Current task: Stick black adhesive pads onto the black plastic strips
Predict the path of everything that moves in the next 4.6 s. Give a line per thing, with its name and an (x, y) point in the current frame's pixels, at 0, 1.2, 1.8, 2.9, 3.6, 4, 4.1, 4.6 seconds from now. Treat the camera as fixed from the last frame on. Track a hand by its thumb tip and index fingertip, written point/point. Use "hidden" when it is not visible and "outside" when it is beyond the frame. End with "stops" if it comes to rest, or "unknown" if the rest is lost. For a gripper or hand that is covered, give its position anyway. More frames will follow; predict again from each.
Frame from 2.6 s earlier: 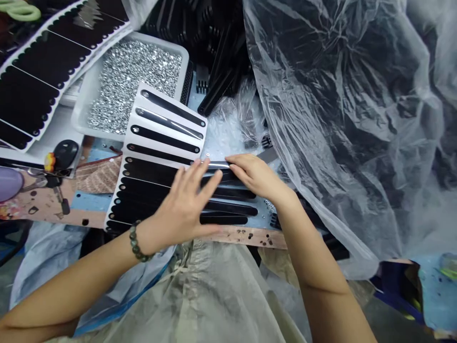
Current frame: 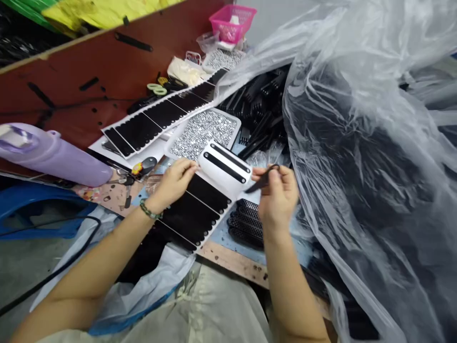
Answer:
black adhesive pad: (261, 180) (244, 234) (249, 238) (255, 240) (254, 240) stops
black adhesive pad: hidden (225, 175) (225, 175) (225, 175) (225, 175) (225, 175) (225, 175) (284, 188)
left hand: (197, 168)/(198, 173) (235, 233)/(235, 232) (237, 233)/(241, 230) (238, 248)/(250, 238) (240, 259)/(257, 247) (207, 179)/(204, 171) (211, 180)/(211, 175) (203, 175)/(205, 163)
right hand: (272, 177)/(266, 167) (248, 246)/(251, 237) (264, 247)/(266, 250) (268, 246)/(272, 252) (272, 248)/(283, 252) (258, 218)/(252, 212) (239, 200)/(234, 188) (279, 188)/(272, 174)

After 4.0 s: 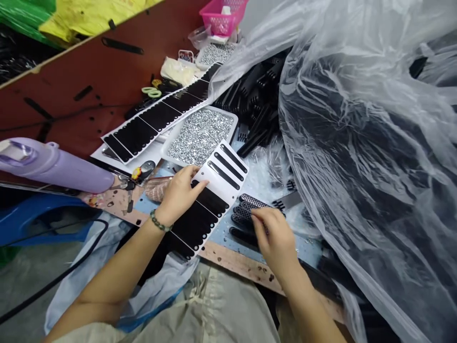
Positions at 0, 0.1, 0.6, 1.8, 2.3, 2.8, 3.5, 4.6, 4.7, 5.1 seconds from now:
white backing sheet of black adhesive pads: (205, 200) (203, 201) (201, 196) (202, 196) (202, 196) (202, 196) (202, 196) (199, 212) (203, 208) (209, 197)
black adhesive pad: (224, 175) (224, 175) (283, 185) (249, 221) (250, 222) (259, 230) (259, 229) hidden hidden (269, 232)
black adhesive pad: (228, 167) (228, 167) (228, 167) (228, 167) (228, 167) (228, 167) (228, 167) (238, 172) (240, 173) (270, 212)
left hand: (204, 180)/(201, 172) (208, 180)/(208, 176) (199, 177)/(201, 164) (239, 220)/(242, 219) (239, 221)/(242, 212) (247, 245)/(254, 229) (245, 245)/(255, 230) (223, 173)/(221, 182) (222, 173)/(225, 179) (225, 165)/(224, 154)
right hand: (257, 218)/(251, 212) (237, 200)/(231, 188) (276, 185)/(269, 171) (262, 230)/(258, 231) (267, 232)/(269, 232) (273, 240)/(271, 236) (274, 234)/(276, 240) (228, 176)/(220, 165) (245, 170)/(235, 162) (271, 210)/(268, 202)

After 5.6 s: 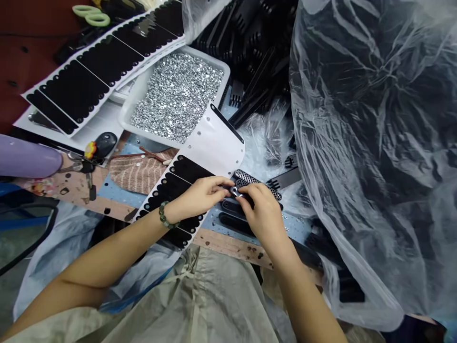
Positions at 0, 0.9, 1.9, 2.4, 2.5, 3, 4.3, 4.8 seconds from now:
white backing sheet of black adhesive pads: (190, 173) (190, 173) (190, 173) (190, 173) (190, 173) (190, 173) (191, 178) (199, 176)
black adhesive pad: (241, 195) (246, 199) (257, 208) (257, 206) (256, 207) (256, 207) (245, 202) (245, 202)
black adhesive pad: (227, 124) (227, 124) (227, 124) (227, 124) (227, 124) (227, 124) (316, 188) (244, 180)
left hand: (228, 191)/(235, 186) (237, 193)/(242, 193) (242, 227)/(251, 208) (240, 222)/(254, 208) (239, 222)/(253, 208) (250, 232)/(259, 210) (206, 115)/(206, 88) (236, 180)/(243, 173)
right hand: (241, 197)/(238, 193) (259, 205)/(263, 206) (272, 217)/(272, 214) (278, 211)/(279, 215) (277, 211)/(278, 216) (272, 211)/(284, 214) (330, 175)/(316, 171) (249, 186)/(245, 179)

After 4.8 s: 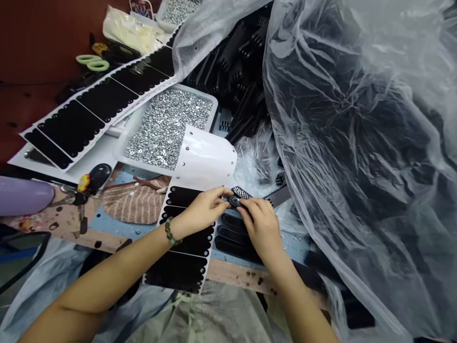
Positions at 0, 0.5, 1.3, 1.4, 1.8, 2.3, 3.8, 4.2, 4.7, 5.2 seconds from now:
white backing sheet of black adhesive pads: (190, 203) (190, 203) (190, 203) (190, 203) (190, 203) (190, 203) (190, 213) (185, 219) (179, 206) (152, 173)
black adhesive pad: (237, 202) (238, 205) (237, 204) (237, 204) (247, 212) (248, 213) (247, 226) stops
black adhesive pad: (186, 191) (186, 191) (186, 191) (186, 191) (186, 191) (186, 191) (186, 191) (182, 199) (262, 179) (274, 200)
left hand: (229, 203)/(236, 195) (229, 204)/(239, 199) (234, 205)/(238, 201) (235, 205)/(238, 202) (235, 207)/(240, 205) (235, 208)/(239, 207) (166, 215)/(162, 202) (170, 210)/(179, 206) (159, 172)/(162, 176) (227, 193)/(238, 181)
right hand: (242, 209)/(238, 202) (240, 210)/(237, 203) (239, 212)/(235, 205) (239, 214)/(238, 206) (261, 220)/(257, 222) (259, 219)/(261, 221) (195, 253)/(182, 245) (180, 210)/(173, 197) (290, 186)/(280, 173) (287, 208)/(285, 198)

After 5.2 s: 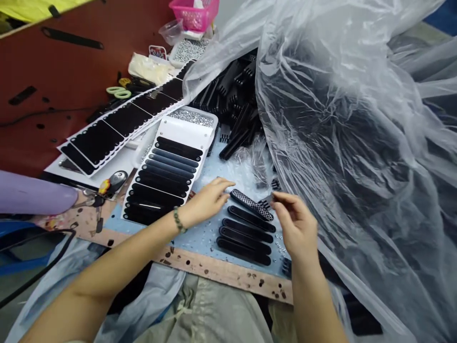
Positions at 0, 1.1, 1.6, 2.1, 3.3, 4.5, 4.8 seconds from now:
bunch of black plastic strips: (246, 230) (246, 230) (246, 230) (246, 230) (256, 241) (269, 281) (257, 247)
black adhesive pad: (267, 199) (234, 205) (242, 211) (248, 213) hidden hidden hidden
left hand: (226, 195)/(235, 184) (230, 203)/(234, 202) (233, 208)/(235, 209) (236, 209)/(236, 203) (241, 250)/(249, 214) outside/(237, 321) (248, 266)/(258, 215)
right hand: (277, 204)/(275, 196) (235, 209)/(234, 204) (251, 213)/(253, 214) (276, 219)/(271, 210) (257, 254)/(249, 235) outside (305, 328)/(297, 310)

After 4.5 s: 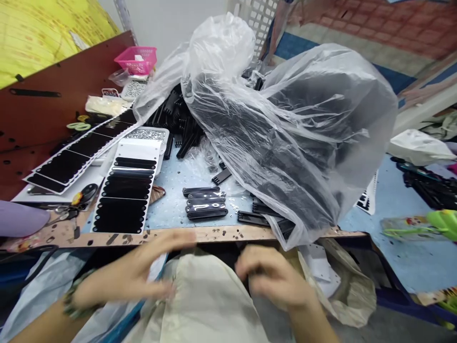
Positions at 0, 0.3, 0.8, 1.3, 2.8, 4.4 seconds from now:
bunch of black plastic strips: (206, 203) (210, 202) (211, 201) (85, 267) hidden hidden
left hand: (177, 273)/(187, 224) (211, 222)/(209, 184) (211, 217)/(212, 183) (105, 288)/(77, 247) (182, 223)/(184, 210) (172, 207)/(171, 194)
right hand: (244, 274)/(242, 262) (251, 242)/(245, 234) (238, 243)/(231, 237) (219, 243)/(213, 239) (182, 131)/(189, 124) unknown

